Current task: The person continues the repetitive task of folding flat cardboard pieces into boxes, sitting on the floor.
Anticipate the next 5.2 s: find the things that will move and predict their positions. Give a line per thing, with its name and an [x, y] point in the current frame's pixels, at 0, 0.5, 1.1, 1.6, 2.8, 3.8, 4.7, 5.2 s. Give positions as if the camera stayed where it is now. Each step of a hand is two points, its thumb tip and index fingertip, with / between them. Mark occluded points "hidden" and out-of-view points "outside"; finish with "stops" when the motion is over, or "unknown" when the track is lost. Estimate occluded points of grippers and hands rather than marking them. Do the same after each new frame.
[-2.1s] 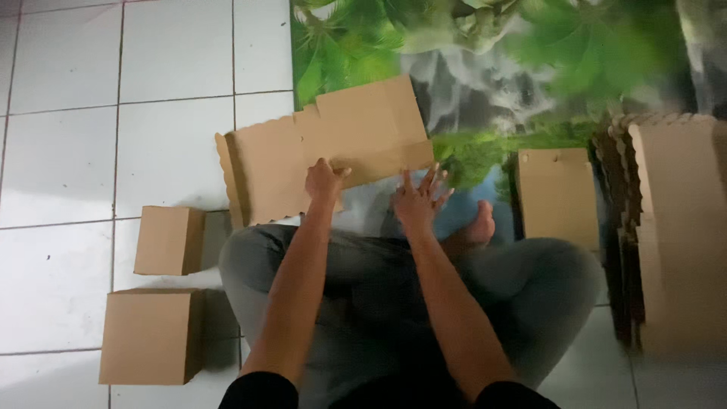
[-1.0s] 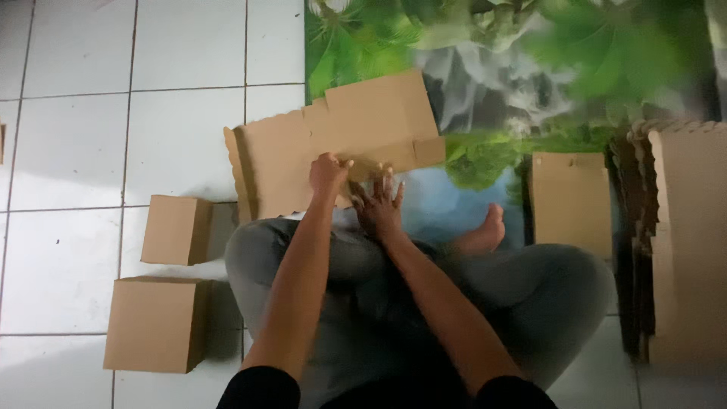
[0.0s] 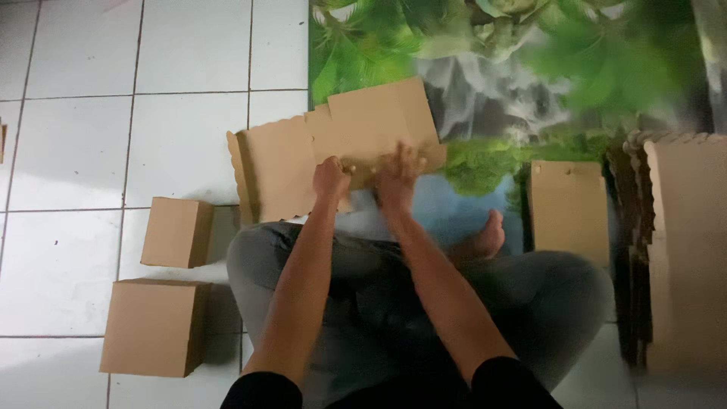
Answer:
scalloped brown cardboard box blank: [336, 147] [337, 145] [375, 143] [376, 138] [376, 138] [379, 137] [411, 119] [409, 116]
left hand: [349, 170]/[342, 172] [354, 170]/[345, 172] [374, 182]/[372, 176] [377, 181]/[371, 168] [363, 175]/[356, 170] [362, 170]/[356, 170] [373, 177]/[371, 176] [359, 172]/[354, 173]
right hand: [375, 171]/[387, 153] [389, 196]/[393, 177] [404, 193]/[407, 170] [405, 192]/[407, 169] [390, 196]/[390, 182] [384, 199]/[378, 180] [415, 190]/[416, 163] [392, 193]/[391, 164]

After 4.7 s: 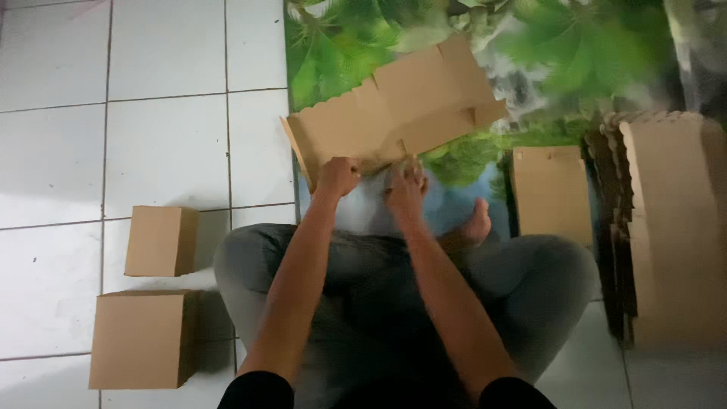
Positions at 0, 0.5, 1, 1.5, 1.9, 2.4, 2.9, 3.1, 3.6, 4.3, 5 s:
scalloped brown cardboard box blank: [390, 114] [388, 111] [392, 111] [388, 113] [395, 112] [395, 113] [393, 109] [364, 115] [333, 110] [346, 108] [347, 101]
left hand: [356, 174]/[354, 173] [342, 169]/[336, 171] [339, 168]/[338, 171] [340, 162]/[337, 168] [339, 160]/[337, 166] [342, 156]/[339, 164] [346, 174]/[338, 153] [313, 159]/[304, 141] [369, 167]/[343, 148] [369, 191]/[347, 155] [368, 165]/[342, 144]
right hand: [399, 185]/[398, 157] [375, 189]/[372, 160] [369, 190]/[359, 174] [353, 210]/[338, 190] [338, 207]/[334, 185] [358, 203]/[344, 188] [392, 177]/[400, 155] [424, 169]/[426, 167] [395, 185]/[405, 172] [421, 166]/[433, 148] [379, 216]/[377, 197]

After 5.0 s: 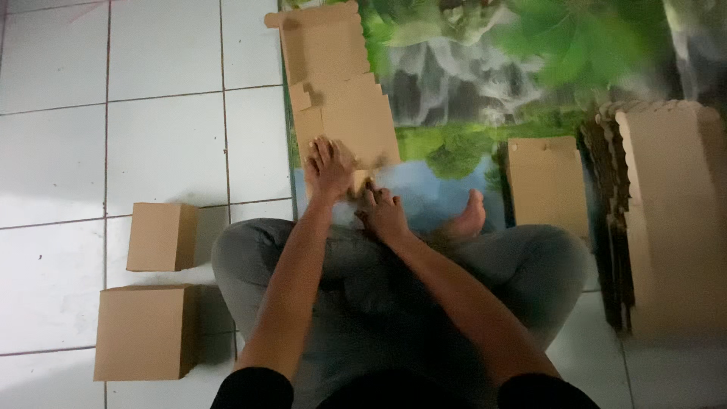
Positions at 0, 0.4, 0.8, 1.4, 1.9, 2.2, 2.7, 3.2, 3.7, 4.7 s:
scalloped brown cardboard box blank: [336, 97] [337, 97] [336, 97] [348, 107] [345, 108] [343, 105] [340, 101] [341, 99] [338, 104] [344, 105]
left hand: [359, 160]/[333, 140] [364, 180]/[335, 141] [365, 180]/[334, 141] [371, 186]/[348, 153] [366, 192]/[369, 160] [370, 188]/[367, 156] [372, 184]/[362, 159] [373, 187]/[363, 159] [366, 191]/[367, 159] [371, 193]/[364, 167]
right hand: [371, 211]/[368, 192] [366, 207]/[373, 191] [369, 216]/[375, 197] [407, 175]/[416, 174] [369, 195]/[381, 175] [369, 191]/[379, 194] [359, 164]/[371, 132] [358, 137]/[368, 118] [371, 200]/[380, 175] [349, 135]/[354, 111]

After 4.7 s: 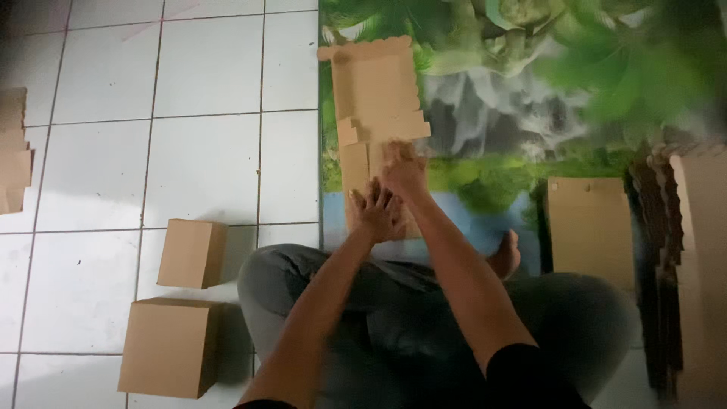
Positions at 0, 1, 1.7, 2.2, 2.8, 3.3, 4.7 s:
scalloped brown cardboard box blank: [381, 133] [381, 133] [396, 147] [402, 166] [399, 164] [400, 165] [386, 175]
left hand: [402, 222]/[396, 194] [405, 221]/[401, 188] [397, 200]/[394, 180] [393, 217]/[400, 199] [395, 211]/[408, 192] [388, 215]/[407, 192] [411, 213]/[418, 202]
right hand: [384, 164]/[390, 140] [382, 152]/[415, 129] [383, 231]/[378, 223] [410, 216]/[418, 206] [424, 213]/[426, 190] [430, 207]/[439, 186] [435, 223]/[441, 200]

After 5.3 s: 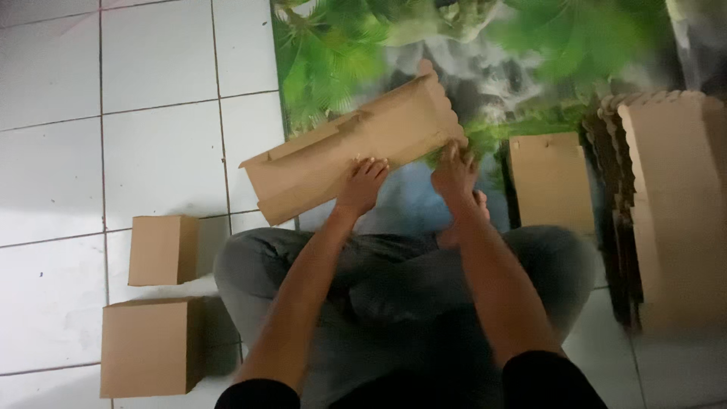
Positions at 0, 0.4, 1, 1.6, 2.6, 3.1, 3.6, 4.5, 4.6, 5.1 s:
scalloped brown cardboard box blank: [354, 149] [351, 149] [350, 148] [355, 148] [355, 147] [351, 146] [358, 150] [402, 123] [403, 125] [397, 125]
left hand: [376, 183]/[385, 172] [371, 183]/[384, 167] [376, 182]/[384, 170] [372, 187]/[383, 171] [372, 185]/[383, 173] [375, 182]/[385, 171] [364, 190]/[367, 151] [380, 170]/[359, 162] [382, 173]/[360, 164] [349, 171]/[350, 161]
right hand: [442, 171]/[451, 143] [393, 202]/[395, 179] [396, 192]/[400, 181] [438, 172]/[452, 144] [437, 172]/[447, 149] [389, 197]/[388, 185] [386, 227]/[387, 221] [419, 188]/[435, 168] [417, 189]/[434, 170] [415, 203]/[431, 171]

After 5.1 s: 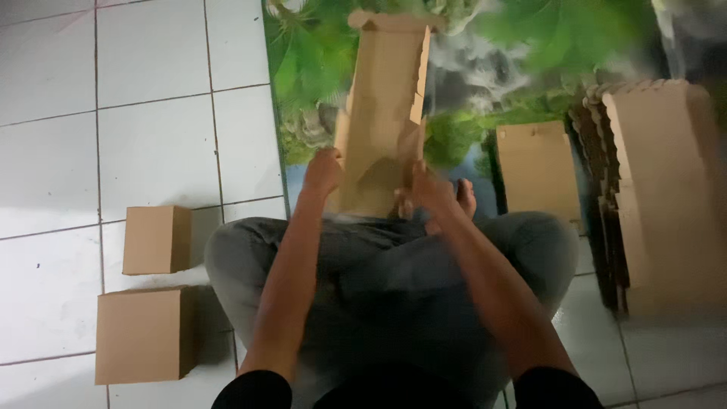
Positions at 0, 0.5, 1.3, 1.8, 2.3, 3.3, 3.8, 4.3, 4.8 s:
scalloped brown cardboard box blank: [384, 116] [385, 117] [383, 118] [383, 114] [383, 110] [356, 118] stops
left hand: [338, 162]/[340, 152] [343, 173]/[341, 157] [342, 206]/[342, 162] [364, 203]/[347, 159] [359, 180]/[339, 157] [399, 183]/[394, 194] [397, 188]/[390, 187] [390, 179]/[380, 192] [387, 184]/[381, 190]
right hand: [402, 191]/[418, 160] [396, 208]/[414, 168] [408, 212]/[424, 188] [419, 172]/[434, 156] [423, 161]/[440, 150] [398, 169]/[403, 172] [397, 170]/[398, 175] [402, 179]/[401, 176] [400, 184]/[397, 178]

